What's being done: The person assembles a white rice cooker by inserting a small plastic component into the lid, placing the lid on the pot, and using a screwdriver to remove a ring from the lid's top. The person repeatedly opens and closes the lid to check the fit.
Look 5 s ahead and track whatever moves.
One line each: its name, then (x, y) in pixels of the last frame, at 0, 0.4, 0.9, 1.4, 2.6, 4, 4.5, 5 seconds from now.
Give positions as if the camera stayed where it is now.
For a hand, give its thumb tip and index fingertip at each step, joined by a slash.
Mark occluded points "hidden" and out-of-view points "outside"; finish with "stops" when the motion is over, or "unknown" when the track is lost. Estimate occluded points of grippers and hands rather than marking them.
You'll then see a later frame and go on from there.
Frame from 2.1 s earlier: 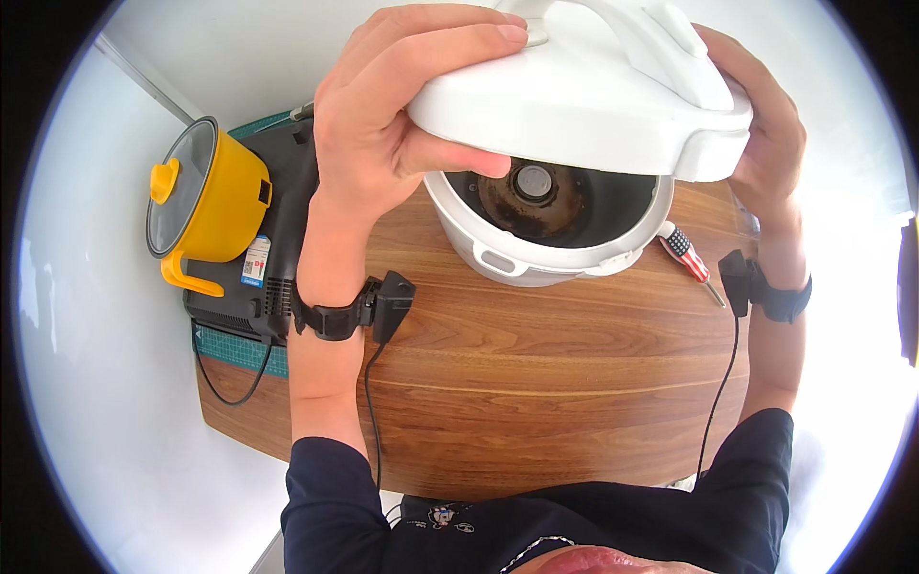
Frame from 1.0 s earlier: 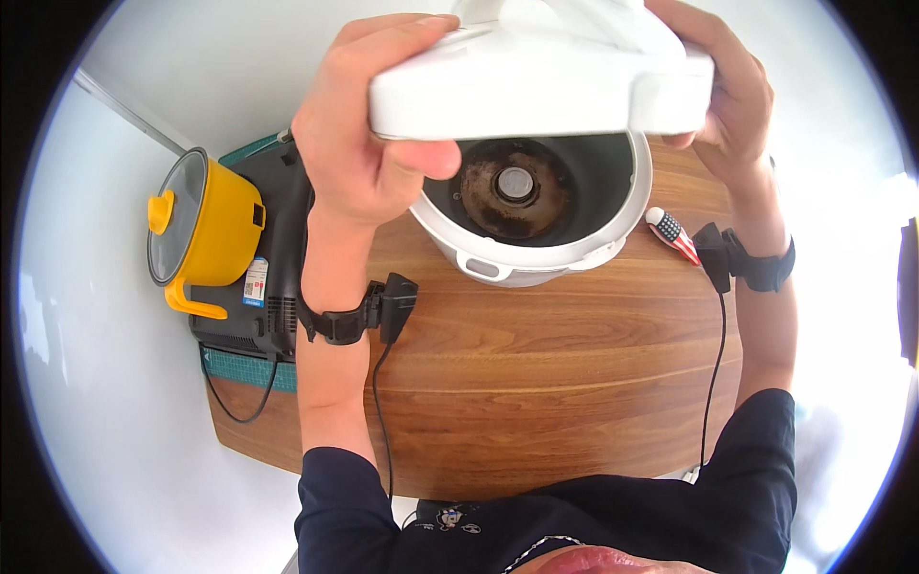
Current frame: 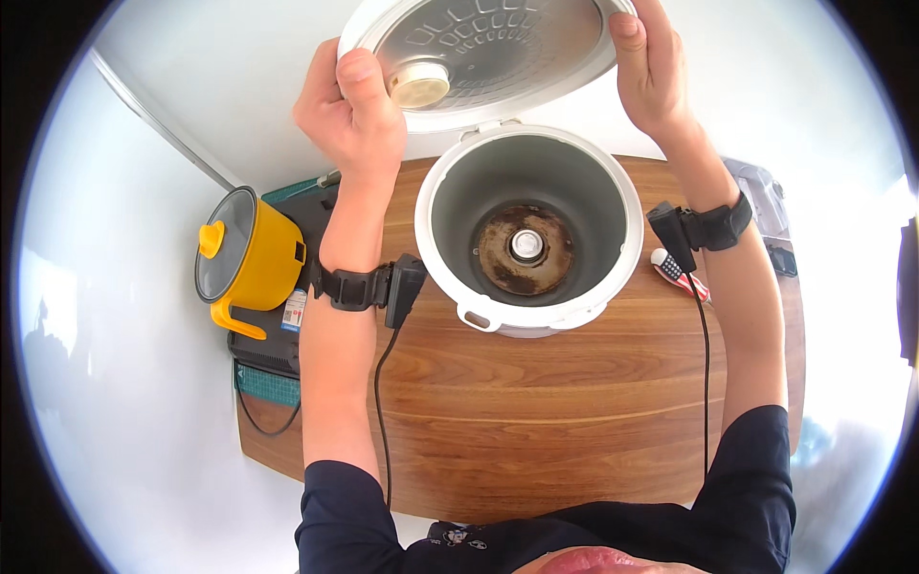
white rice cooker lid: (485, 46) (488, 44) (496, 49) (499, 44) (510, 61) (510, 70) stops
small cream plastic valve cap: (418, 86) (418, 86) (418, 86) (418, 86) (418, 103) (440, 101) (428, 107) (446, 106)
left hand: (358, 53)/(380, 55) (332, 47)/(380, 37) (354, 43)/(387, 46) (429, 17)/(420, 11) (436, 24)/(425, 33) (442, 37)/(417, 41) stops
right hand: (626, 15)/outside outside outside (640, 11)/(615, 3) (435, 70)/(420, 103) (426, 92)/(422, 140) (445, 77)/(409, 122) (410, 110)/(430, 154)

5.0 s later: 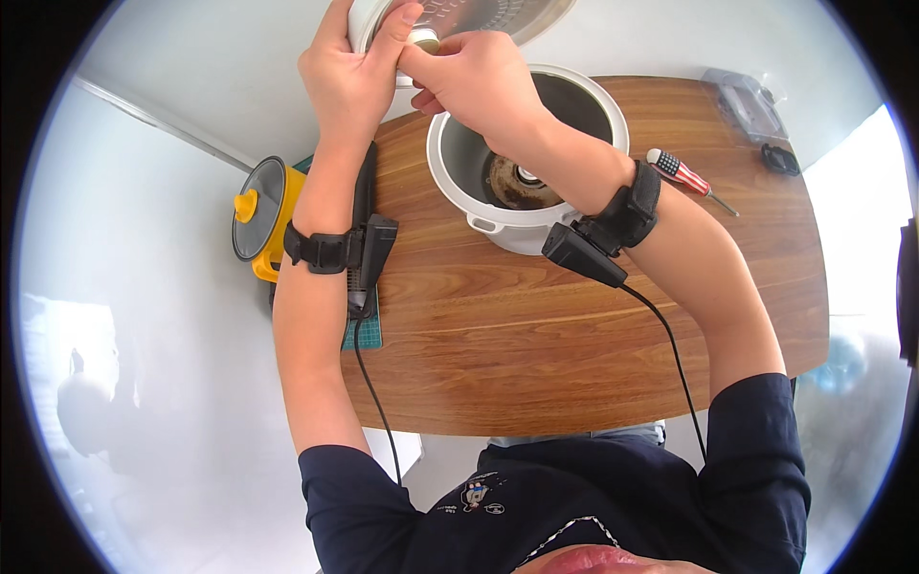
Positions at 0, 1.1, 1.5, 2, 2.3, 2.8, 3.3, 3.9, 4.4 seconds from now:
left hand: (408, 3)/(392, 9) (408, 8)/(391, 17) (407, 11)/(383, 20) (406, 20)/(386, 22) (416, 25)/(389, 27) stops
right hand: (398, 56)/(422, 89) (396, 63)/(436, 95) (401, 57)/(407, 93) (392, 76)/(432, 94) (393, 69)/(406, 98) (392, 78)/(427, 111) (398, 80)/(447, 84) stops

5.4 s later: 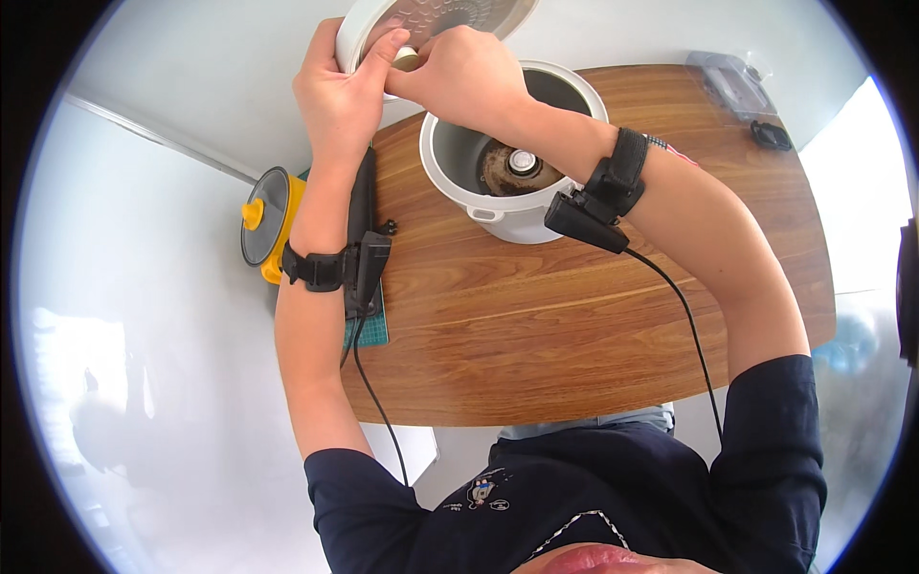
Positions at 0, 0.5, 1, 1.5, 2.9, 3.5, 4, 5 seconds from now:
white rice cooker lid: (437, 19) (441, 20) (428, 10) (423, 2) stops
small cream plastic valve cap: (406, 59) (384, 49) stops
left hand: (402, 31)/(379, 25) (405, 33)/(382, 28) (388, 13)/(373, 4) (384, 4)/(365, 3) outside (358, 2)/outside outside (391, 62)/(379, 48)
right hand: (379, 77)/(428, 88) (442, 62)/(470, 65) outside outside outside (489, 44)/(478, 12) (479, 61)/(469, 41) (479, 56)/(470, 39)

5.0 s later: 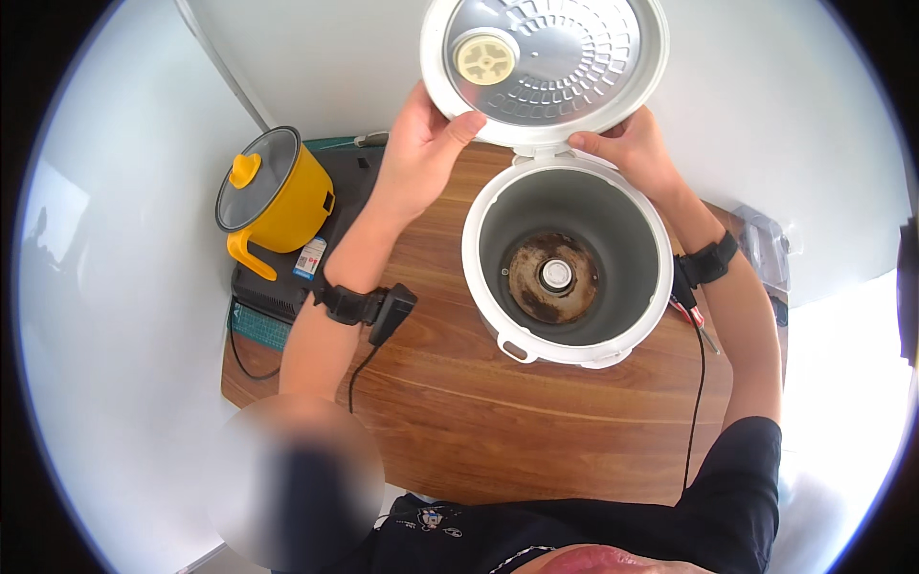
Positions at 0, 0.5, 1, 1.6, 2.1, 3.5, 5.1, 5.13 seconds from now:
white rice cooker lid: (546, 52) (566, 51) (577, 48) (583, 47) (583, 45) (585, 35) (587, 44) (583, 45)
left hand: (484, 110)/(475, 75) (498, 100)/(490, 95) (519, 97)/(492, 85) (525, 98)/(496, 78) (510, 86)/(486, 36) (462, 46)/(474, 18) (499, 105)/(486, 83) (500, 104)/(487, 82)
right hand: (572, 137)/(570, 107) (582, 139)/(581, 109) (590, 140)/(590, 106) stops

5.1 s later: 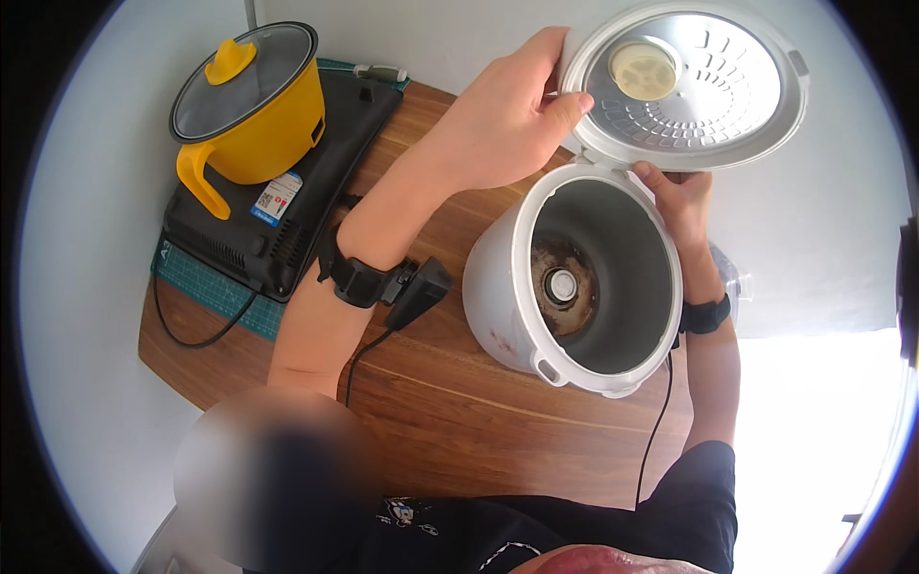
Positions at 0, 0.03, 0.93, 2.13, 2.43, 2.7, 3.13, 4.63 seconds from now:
white rice cooker lid: (686, 86) (683, 84) (677, 79) (689, 67) (686, 67) (686, 72) (677, 63) (622, 108)
small cream plastic valve cap: (643, 70) (643, 70) (643, 70) (632, 66) (621, 64) (622, 69) (632, 68) (632, 83)
left hand: (594, 103)/(582, 72) (596, 103)/(582, 71) (612, 79)/(608, 49) (597, 84)/(592, 56) (594, 87)/(591, 57) (598, 94)/(592, 61) (600, 86)/(587, 65) (609, 85)/(590, 62)
right hand: (635, 160)/(641, 135) (635, 161)/(641, 135) (640, 162)/(638, 139) (609, 73)/(654, 76) (592, 81)/(642, 73) (599, 89)/(644, 85) (597, 72)/(652, 74) (613, 76)/(663, 79)

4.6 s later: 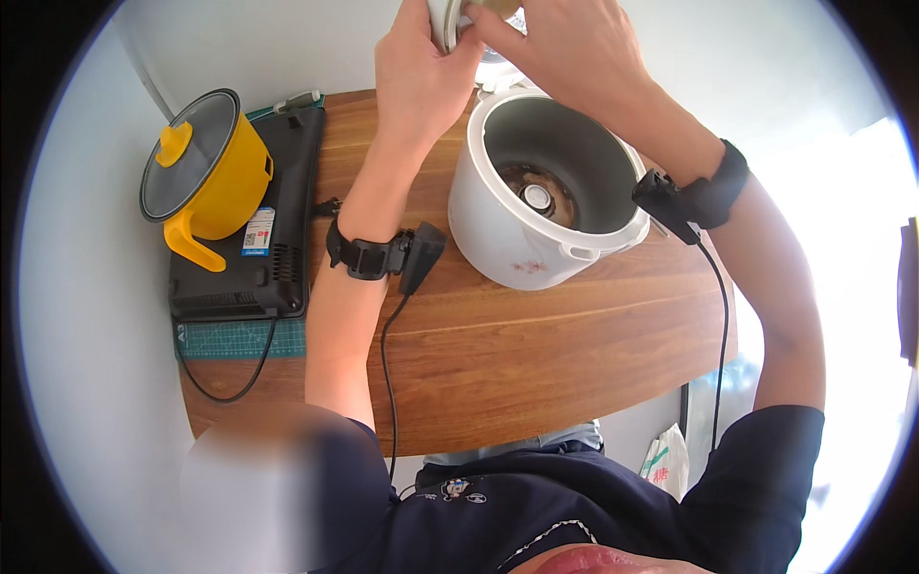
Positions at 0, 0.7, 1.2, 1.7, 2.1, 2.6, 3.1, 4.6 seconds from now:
white rice cooker lid: (503, 29) (514, 19) (520, 21) (516, 28) (519, 27) (522, 30) (515, 33) outside
left hand: (483, 16)/(461, 8) (486, 21)/outside (492, 26)/(480, 0) (485, 25)/outside (493, 23)/(477, 1) (492, 27)/(474, 6) (499, 25)/(477, 8) (498, 35)/(472, 14)
right hand: (480, 7)/outside outside/(495, 22) (493, 3)/(513, 42) (494, 24)/outside (500, 20)/(533, 11) (493, 28)/(530, 4) (507, 15)/(535, 34) (507, 37)/(545, 24)

